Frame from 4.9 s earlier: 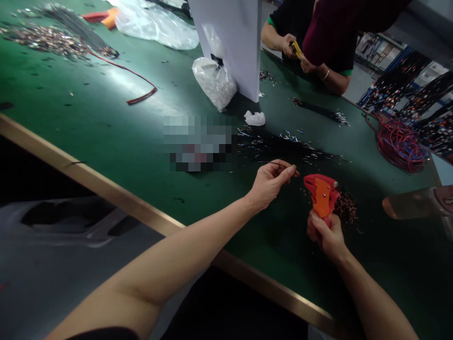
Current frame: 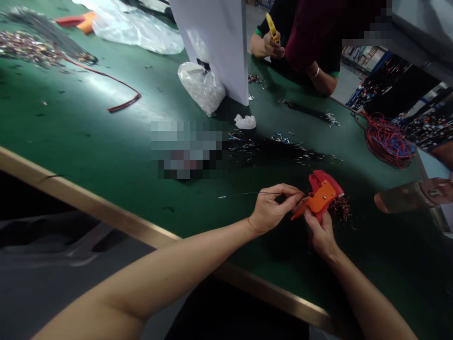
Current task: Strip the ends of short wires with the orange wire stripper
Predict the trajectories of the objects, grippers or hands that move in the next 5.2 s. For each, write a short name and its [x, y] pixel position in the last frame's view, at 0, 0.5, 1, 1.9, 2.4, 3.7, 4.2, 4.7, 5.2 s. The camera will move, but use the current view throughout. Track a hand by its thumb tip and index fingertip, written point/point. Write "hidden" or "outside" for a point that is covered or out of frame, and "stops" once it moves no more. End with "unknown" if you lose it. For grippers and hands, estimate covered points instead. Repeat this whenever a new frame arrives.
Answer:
orange and red wire stripper: [319, 200] [321, 202] [320, 200] [285, 221] [292, 223] [292, 223] [286, 223] [333, 194] [319, 202]
short thin black wire: [261, 193] [261, 198] [261, 199] [250, 173] [265, 190] [269, 187] [251, 169] [243, 169] [244, 172]
left hand: [301, 195]/[301, 197] [302, 200]/[303, 201] [302, 200]/[303, 201] [286, 168]/[281, 172] [303, 198]/[300, 201] [306, 197]/[301, 197] [284, 164]/[278, 169] [278, 160]/[274, 167] [282, 164]/[278, 170]
right hand: [304, 210]/[300, 206] [308, 209]/[306, 220] [309, 209]/[304, 223] [294, 227]/[288, 211] [316, 202]/[308, 200] [315, 202]/[309, 208] [288, 233]/[288, 215] [328, 205]/[316, 197] [301, 215]/[297, 207]

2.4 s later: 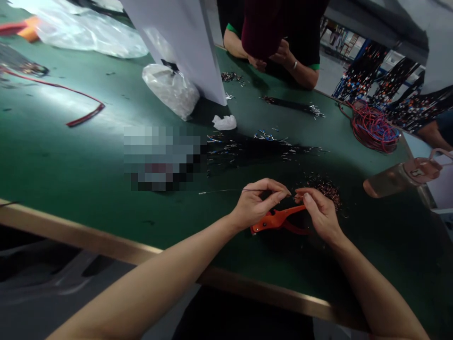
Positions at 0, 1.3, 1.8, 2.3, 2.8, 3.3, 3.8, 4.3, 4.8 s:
orange and red wire stripper: [278, 220] [278, 220] [275, 221] [315, 186] [304, 196] [298, 198] [298, 199] [301, 199] [297, 201]
short thin black wire: [246, 190] [251, 186] [229, 170] [221, 171] [221, 174] [228, 170] [231, 171] stops
left hand: [287, 194]/[285, 197] [290, 192]/[286, 193] [264, 161]/[260, 167] [257, 157]/[255, 166] [261, 161]/[259, 168] [265, 166]/[263, 171] [268, 171]/[266, 176] [275, 175]/[272, 181] [274, 174]/[271, 178]
right hand: [301, 196]/[294, 195] [301, 196]/[297, 203] [280, 230]/[278, 212] [314, 198]/[303, 191] [288, 211]/[285, 203] [287, 214]/[281, 206] [288, 213]/[285, 217] [290, 211]/[296, 224] [290, 217]/[285, 221]

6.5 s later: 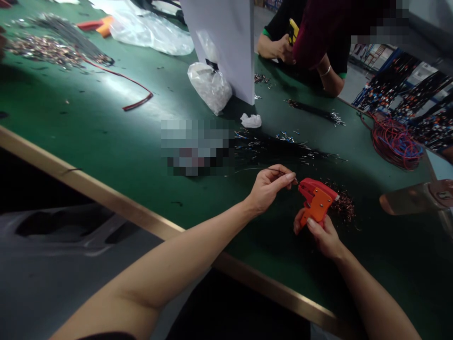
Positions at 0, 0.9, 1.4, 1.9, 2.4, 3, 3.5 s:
orange and red wire stripper: [317, 205] [326, 200] [287, 223] [292, 224] [292, 224] [289, 225] [336, 196]
short thin black wire: [260, 169] [253, 166] [252, 168] [265, 185] [252, 170] [250, 172] [245, 169]
left hand: [297, 176]/[292, 181] [290, 166]/[287, 172] [294, 167]/[290, 174] [305, 191]/[303, 196] [292, 170]/[289, 176] [291, 167]/[288, 174] [284, 161]/[283, 170]
right hand: [307, 221]/[298, 224] [318, 213]/[307, 209] [291, 229]/[292, 211] [315, 205]/[312, 199] [331, 193]/[325, 196] [295, 234]/[294, 213] [325, 216]/[318, 202]

